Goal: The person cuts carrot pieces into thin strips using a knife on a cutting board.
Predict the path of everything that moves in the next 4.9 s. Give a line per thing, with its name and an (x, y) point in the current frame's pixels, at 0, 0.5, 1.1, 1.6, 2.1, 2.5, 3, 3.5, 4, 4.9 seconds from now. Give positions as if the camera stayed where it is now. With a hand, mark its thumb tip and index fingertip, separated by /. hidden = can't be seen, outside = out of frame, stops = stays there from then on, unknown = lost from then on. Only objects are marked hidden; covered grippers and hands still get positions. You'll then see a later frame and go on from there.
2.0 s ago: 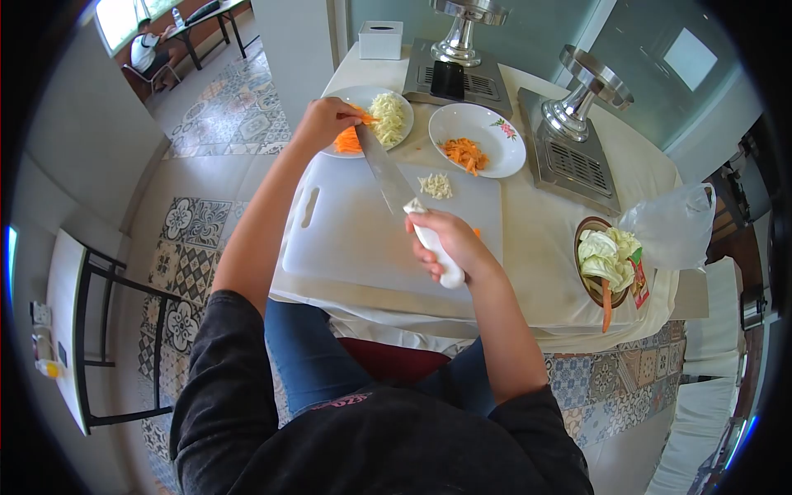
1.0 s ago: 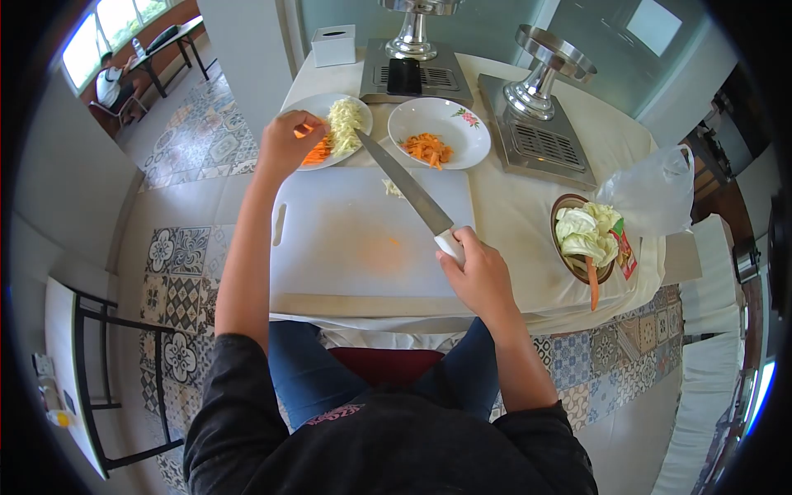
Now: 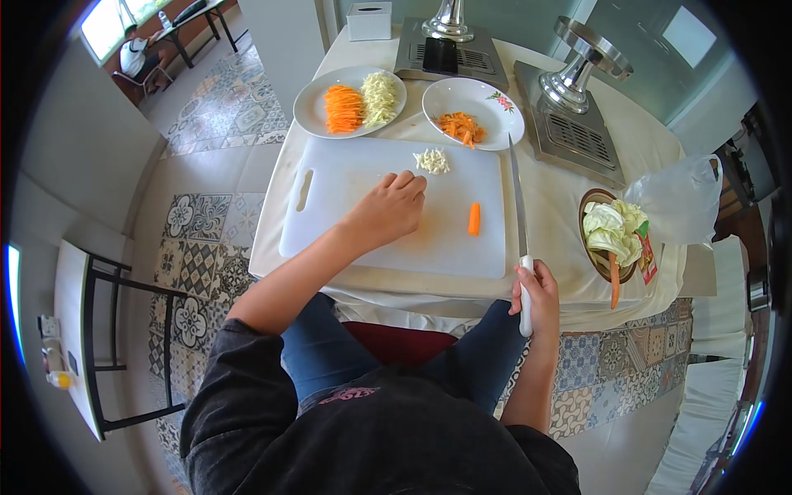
white-handled kitchen knife: (521, 225) (517, 225) (517, 225) (517, 224) (516, 226) (517, 229) (518, 236) (492, 239) (453, 244) (448, 237)
peeled carrot piece: (474, 219) (474, 219) (474, 219) (474, 219) (474, 219) (474, 219) (471, 225) (421, 223) stops
left hand: (411, 208)/(406, 203) (354, 135)/(353, 129) (389, 186)/(392, 187) (372, 162)/(375, 158) (336, 108)/(339, 109) (370, 122)/(362, 119) (456, 223)/(475, 220) (406, 192)/(409, 182) (415, 168)/(418, 150) (414, 170)/(419, 150)
right hand: (520, 266)/(515, 269) (517, 267)/(514, 271) (517, 268)/(514, 272) (518, 268)/(514, 272) (519, 266)/(513, 271) (518, 267)/(513, 271) (518, 268)/(512, 272) (507, 285)/(513, 293) (474, 270)/(493, 273) (473, 258)/(489, 261)

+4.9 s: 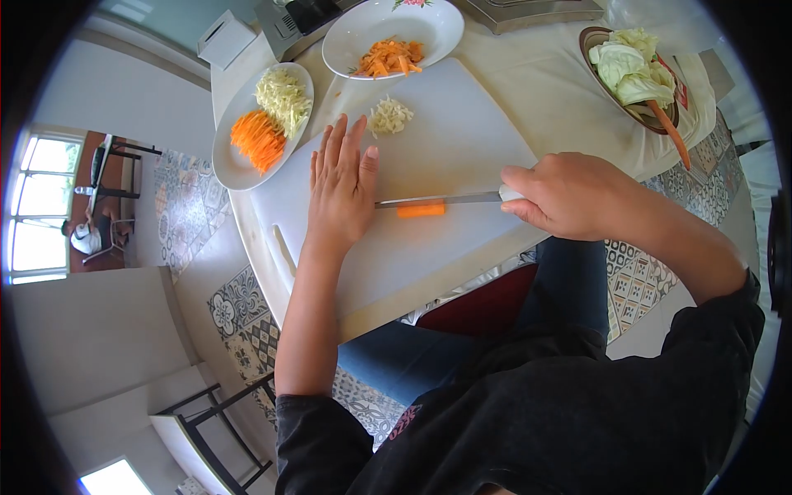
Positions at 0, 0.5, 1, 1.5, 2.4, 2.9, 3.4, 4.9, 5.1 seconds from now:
white-handled kitchen knife: (464, 198) (465, 206) (467, 213) (469, 211) (494, 210) (469, 232) (470, 227) (460, 226) (458, 232)
left hand: (370, 148)/(360, 119) (374, 160)/(361, 117) (401, 189)/(399, 169) (430, 230)/(440, 187) (401, 216)/(410, 206) (392, 166)/(392, 132) (387, 166)/(390, 132) (385, 163)/(380, 119) (384, 170)/(381, 125)
right hand: (511, 208)/(531, 195) (505, 223)/(524, 205) (515, 236)/(533, 221) (520, 237)/(538, 219) (542, 246)/(567, 242) (512, 267)/(534, 262) (511, 259)/(534, 254) (500, 257)/(522, 247) (498, 266)/(520, 257)

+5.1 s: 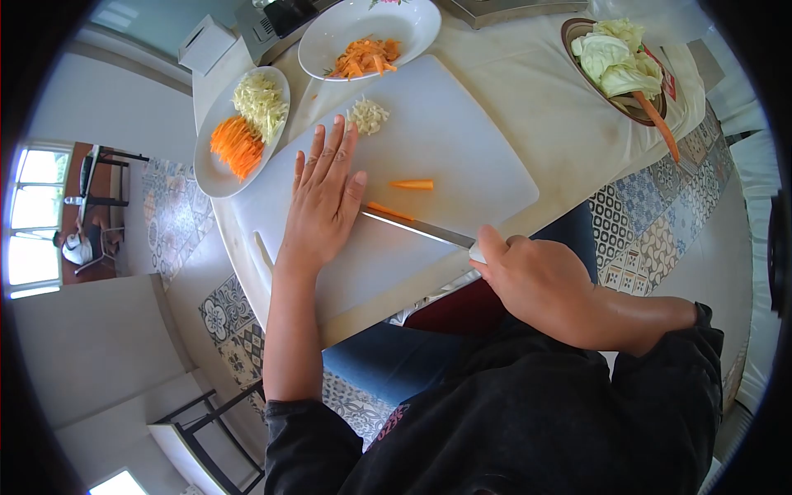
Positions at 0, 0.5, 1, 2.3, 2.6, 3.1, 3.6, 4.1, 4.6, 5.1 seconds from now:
white-handled kitchen knife: (436, 233) (441, 228) (444, 229) (529, 166) (527, 184) (532, 191) (507, 190) (457, 188) (448, 187) (447, 185)
left hand: (359, 172)/(355, 127) (376, 227)/(387, 210) (378, 225)/(387, 203) (411, 182)/(418, 171) (388, 225)/(401, 210) (408, 195)/(416, 184) (342, 145)/(343, 130) (360, 144)/(359, 117) (373, 149)/(369, 121) (368, 154)/(367, 122)
right hand: (478, 267)/(501, 256) (488, 257)/(508, 249) (492, 257)/(512, 249) (571, 219)/(591, 227) (565, 231)/(582, 236) (567, 240)/(585, 245) (549, 233)/(566, 233) (495, 207)/(519, 199) (486, 207)/(509, 197) (484, 202)/(509, 192)

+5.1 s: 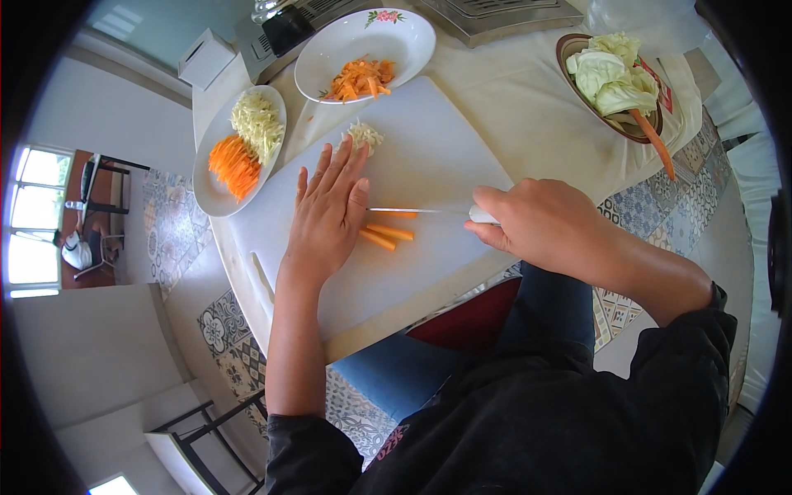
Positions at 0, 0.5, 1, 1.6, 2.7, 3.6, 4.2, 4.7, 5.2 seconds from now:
white-handled kitchen knife: (439, 212) (437, 222) (433, 222) (440, 209) (492, 240) (498, 243) (506, 239) (488, 235) (480, 235)
peeled carrot piece: (377, 239) (377, 239) (377, 239) (377, 239) (383, 223) (388, 229) (378, 249) (395, 225) (395, 233)
carrot slice: (396, 213) (396, 213) (402, 209) (406, 209) (400, 196) stops
carrot slice: (391, 231) (391, 231) (391, 231) (391, 231) (397, 218) (398, 209) stops
left hand: (362, 180)/(362, 146) (363, 189)/(359, 146) (387, 230)/(397, 215) (373, 237)/(389, 223) (371, 228)/(367, 201) (370, 233)/(371, 225) (367, 253)/(379, 236) (364, 225)/(362, 210) (377, 237)/(388, 225)
right hand: (476, 229)/(501, 217) (473, 243)/(493, 231) (473, 243)/(496, 233) (477, 232)/(498, 224) (538, 276)/(565, 278) (541, 279)/(570, 279) (548, 275)/(575, 275) (532, 268)/(558, 264) (524, 264)/(549, 256)

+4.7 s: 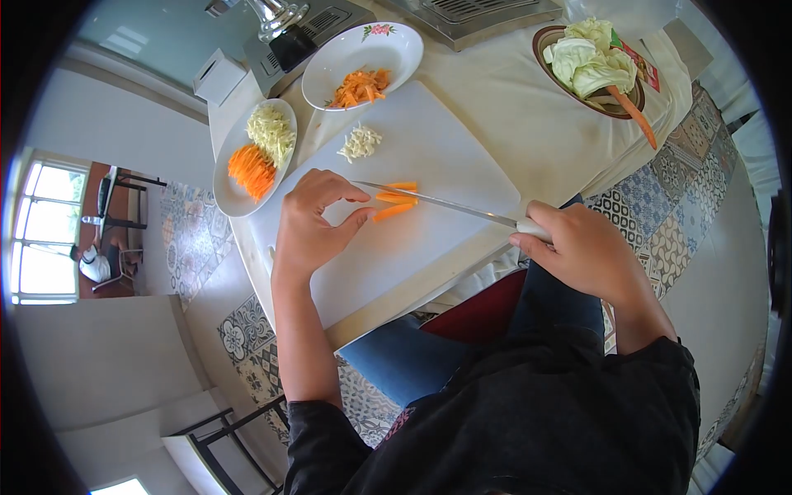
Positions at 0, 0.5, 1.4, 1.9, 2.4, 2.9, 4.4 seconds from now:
white-handled kitchen knife: (476, 213) (470, 214) (436, 225) (435, 223) (434, 225) (429, 223) (425, 217)
left hand: (366, 212)/(363, 197) (379, 223)/(388, 212) (374, 180)/(363, 148) (372, 180)/(365, 150) (375, 184)/(366, 148) (374, 183)/(361, 144) (388, 242)/(370, 217)
right hand: (519, 240)/(546, 236) (512, 237)/(537, 230) (472, 249)/(498, 238) (471, 243)/(495, 234) (470, 243)/(492, 234) stops

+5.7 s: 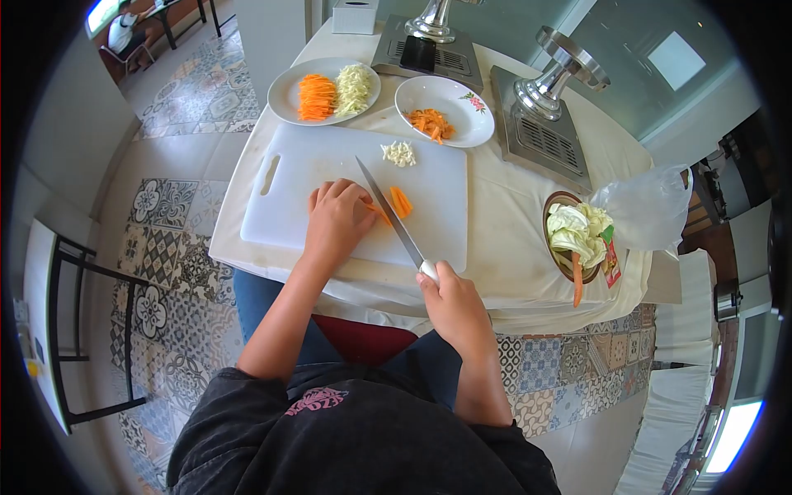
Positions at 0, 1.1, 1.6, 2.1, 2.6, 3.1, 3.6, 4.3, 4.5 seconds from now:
white-handled kitchen knife: (406, 238) (414, 248) (400, 250) (380, 250) (377, 254) (377, 246) (373, 248) (371, 247) (367, 238)
peeled carrot piece: (379, 214) (356, 222) stops
left hand: (369, 212)/(365, 203) (339, 216)/(342, 207) (348, 226)/(348, 219) stops
right hand: (422, 275)/(436, 284) (433, 292)/(445, 301) (418, 290)/(433, 298) (395, 292)/(412, 295) (393, 294)/(410, 298) (389, 291)/(407, 294) (388, 295)/(405, 293) (388, 294)/(405, 294) (385, 280)/(401, 280)

